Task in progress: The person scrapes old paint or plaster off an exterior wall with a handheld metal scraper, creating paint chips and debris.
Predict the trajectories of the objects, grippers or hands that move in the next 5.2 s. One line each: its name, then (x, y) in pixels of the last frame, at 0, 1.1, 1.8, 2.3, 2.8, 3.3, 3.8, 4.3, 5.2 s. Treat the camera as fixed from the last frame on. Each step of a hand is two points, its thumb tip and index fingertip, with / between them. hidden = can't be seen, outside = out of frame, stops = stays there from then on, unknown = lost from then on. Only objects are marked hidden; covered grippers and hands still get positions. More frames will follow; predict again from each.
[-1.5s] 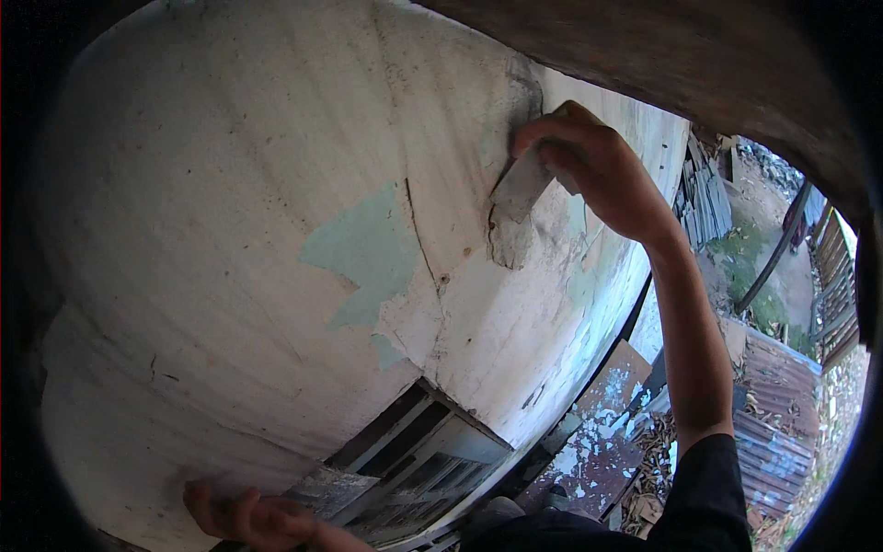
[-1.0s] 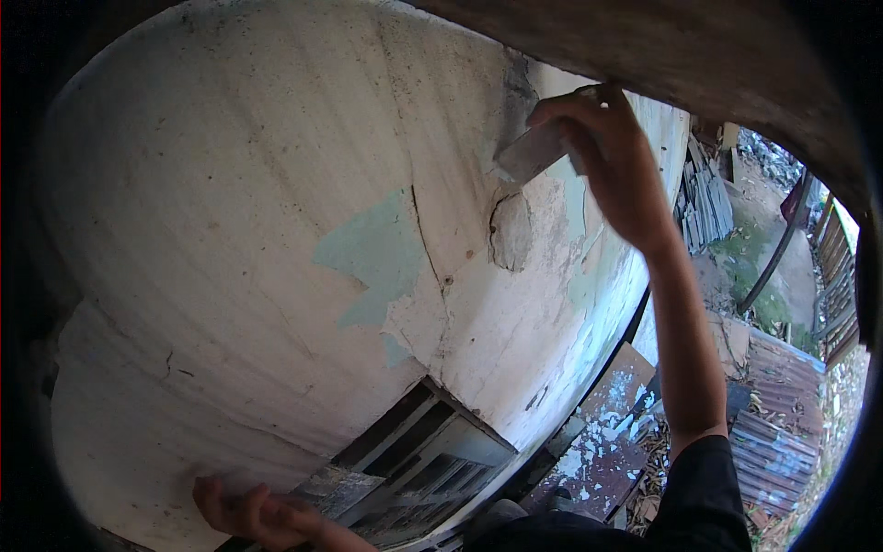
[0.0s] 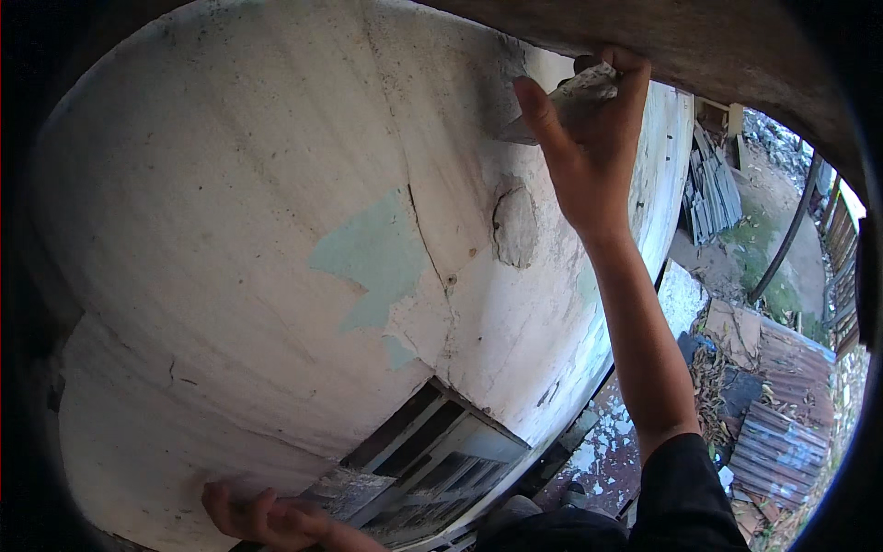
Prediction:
flat metal scraper: (563, 105) (569, 121) (561, 140) (558, 114) (569, 129) (562, 134) (546, 302) (494, 337) (483, 290)
right hand: (526, 89)/(589, 51) (525, 122)/(569, 81) (523, 135)/(565, 84) (521, 117)/(566, 56) (556, 107)/(587, 65) (547, 113)/(576, 83) (557, 276)/(564, 268) (524, 336)/(517, 337) (511, 240)/(469, 269)

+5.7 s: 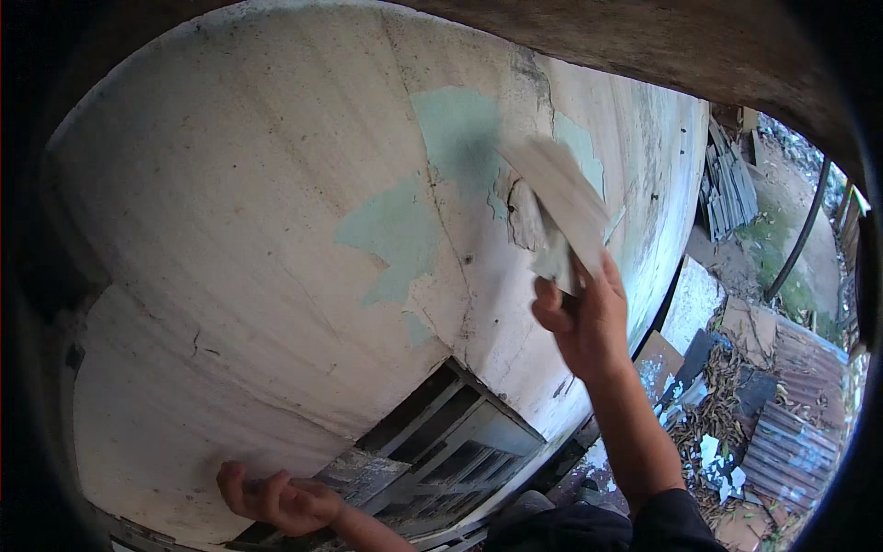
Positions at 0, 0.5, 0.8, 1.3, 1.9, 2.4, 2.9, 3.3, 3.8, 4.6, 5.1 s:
flat metal scraper: (556, 262) (647, 460) (655, 489) (498, 318) (492, 247) (491, 243) (494, 231) (504, 180) (627, 271) (573, 239) (568, 124)
left hand: (286, 505)/(274, 474) (288, 502)/(271, 474) (293, 501)/(273, 470) (290, 498)/(270, 469) (284, 498)/(271, 472) (295, 500)/(278, 470) (292, 495)/(280, 469) (293, 495)/(279, 468) (294, 496)/(283, 473) (294, 496)/(276, 469) (300, 491)/(289, 470)
right hand: (585, 230)/(554, 242) (680, 485)/(684, 483) (655, 494)/(659, 491) (527, 332)/(497, 336) (519, 266)/(480, 276) (519, 258)/(490, 270) (533, 243)/(496, 257) (545, 193)/(508, 212) (639, 288)/(643, 279) (591, 274)/(588, 254) (604, 123)/(587, 97)

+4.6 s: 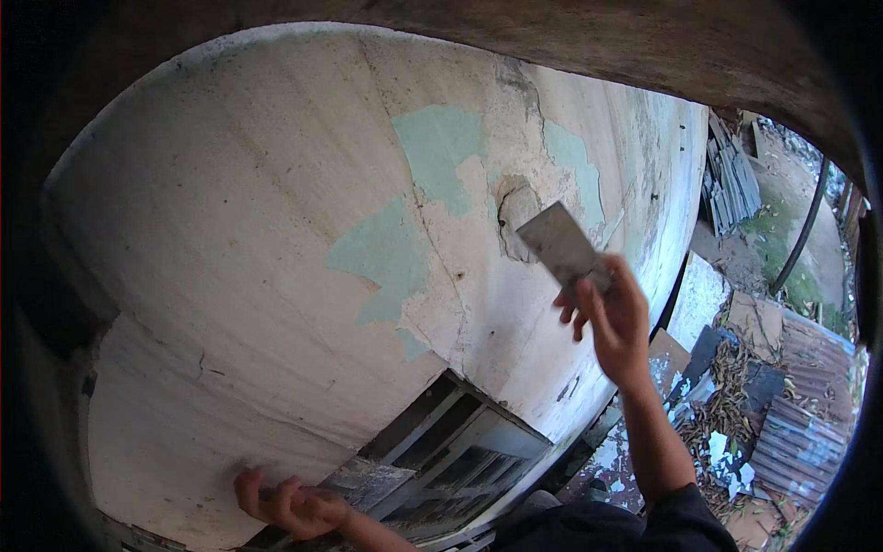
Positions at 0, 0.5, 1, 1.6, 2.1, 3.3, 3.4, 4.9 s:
flat metal scraper: (563, 248) (550, 136) (524, 127) (518, 141) (507, 140) (523, 114) (524, 111) (569, 361)
left hand: (298, 504)/(282, 478) (304, 499)/(293, 479) (301, 497)/(297, 480) (306, 502)/(293, 480) (307, 504)/(292, 479) (303, 499)/(294, 479) (303, 499)/(294, 479) (307, 494)/(303, 477)
right hand: (582, 283)/(579, 263) (588, 132)/(568, 108) (528, 124)/(513, 85) (524, 136)/(499, 115) (505, 149)/(481, 138) (518, 158)/(498, 166) (517, 150)/(495, 157) (585, 374)/(566, 364)

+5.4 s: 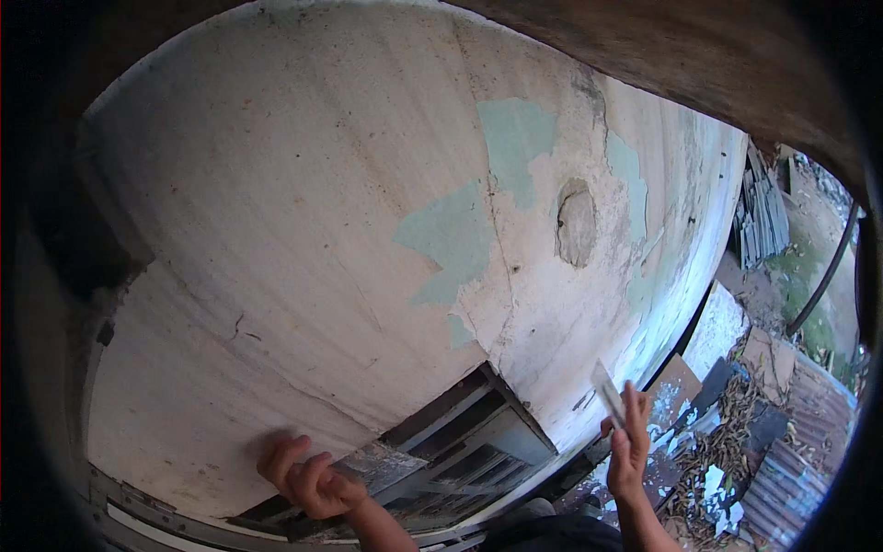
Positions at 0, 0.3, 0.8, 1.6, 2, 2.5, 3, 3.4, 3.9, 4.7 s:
flat metal scraper: (610, 397) (538, 381) (537, 333) (540, 303) (508, 326) (490, 369) (469, 431) (543, 449) (490, 467) (499, 347)
small white paint flake: hidden hidden hidden hidden hidden (459, 378) (485, 379) hidden hidden hidden
left hand: (328, 480)/(320, 457) (326, 481)/(330, 465) (332, 489)/(337, 471) (390, 507)/(401, 493) (440, 515)/(447, 511) (449, 511)/(452, 506) (463, 512)/(465, 510) (473, 505)/(477, 499) (484, 478)/(480, 467) (465, 496)/(463, 473)
right hand: (611, 431)/(620, 384) (528, 425)/(537, 382) (548, 360)/(538, 329) (572, 315)/(545, 299) (527, 351)/(486, 337) (498, 380)/(469, 352) (491, 390)/(495, 333) (531, 386)/(537, 345) (520, 472)/(520, 452) (530, 363)/(534, 349)

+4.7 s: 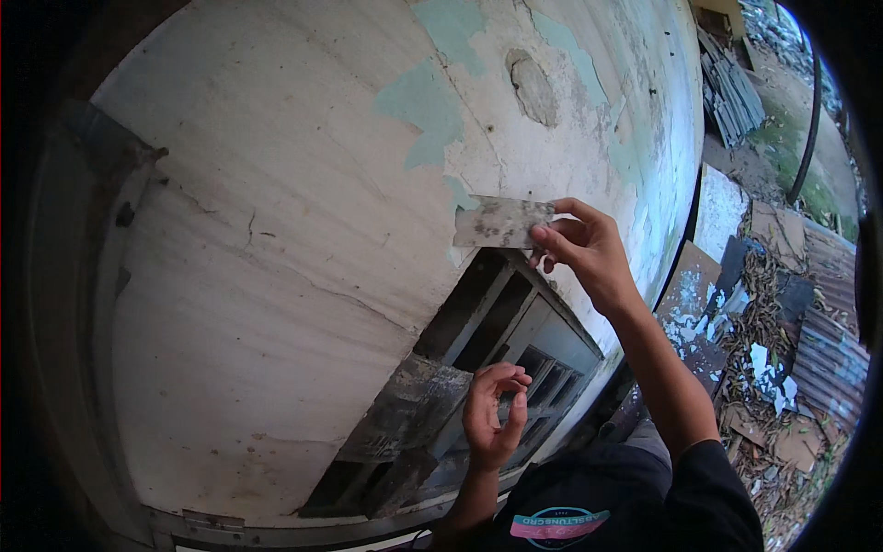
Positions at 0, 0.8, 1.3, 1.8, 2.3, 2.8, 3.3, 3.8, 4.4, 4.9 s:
flat metal scraper: (504, 224) (480, 229) (666, 325) (721, 360) (666, 300) (468, 231) (447, 196) (445, 146) (638, 295) (704, 322)
large off-white paint sheet: (379, 235) (390, 249) (407, 234) hidden hidden hidden hidden hidden hidden hidden
white and teal paint flake: hidden hidden hidden (385, 156) (385, 156) (385, 156) (401, 155) (396, 134) hidden hidden
left hand: (522, 395)/(511, 369) (528, 402)/(529, 385) (534, 397)/(536, 385) (533, 399)/(537, 389) (551, 386)/(554, 376) (538, 399)/(540, 389) (539, 401)/(541, 389) (536, 403)/(539, 393) (518, 405)/(523, 394) (549, 385)/(555, 375)
right hand: (537, 226)/(537, 219) (462, 256)/(458, 243) (515, 264)/(514, 258) (740, 352)/(746, 344) (672, 322)/(670, 310) (500, 260)/(495, 250) (462, 194)/(450, 188) (449, 163)/(444, 174) (668, 314)/(676, 300) (707, 339)/(713, 328)

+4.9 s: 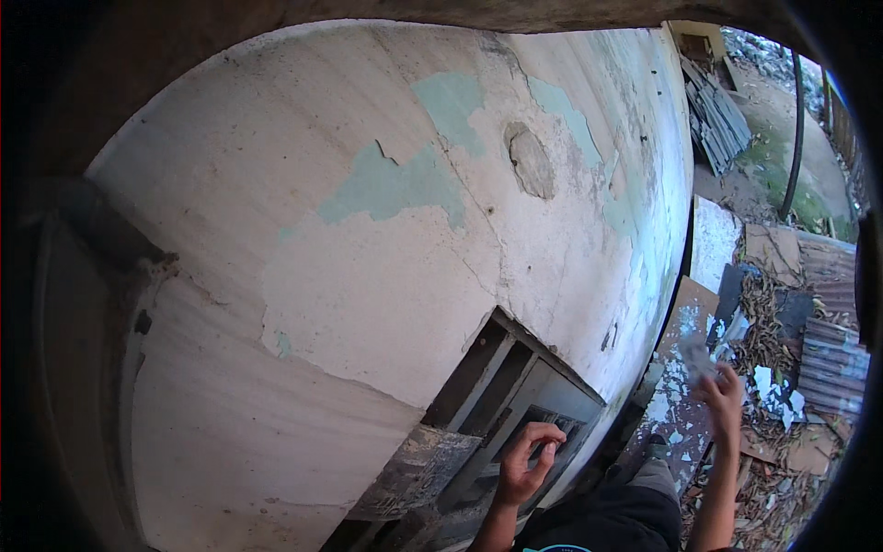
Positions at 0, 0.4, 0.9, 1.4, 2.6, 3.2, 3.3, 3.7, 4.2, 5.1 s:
flat metal scraper: (700, 363) (535, 317) (511, 294) (501, 269) (484, 217) (468, 253) (460, 236) (474, 237) (465, 212) (467, 226)
left hand: (548, 445)/(554, 435) (554, 461)/(559, 451) (557, 454)/(561, 444) (557, 450)/(562, 438) (558, 444)/(563, 435) (560, 451)/(564, 440) stops
right hand: (704, 379)/(709, 367) (566, 333)/(561, 293) (515, 342)/(509, 279) (505, 315)/(498, 256) (494, 271)/(474, 211) (480, 300)/(453, 243) (474, 290)/(447, 230) (482, 284)/(458, 225) (482, 259)/(462, 202) (481, 264)/(455, 210)

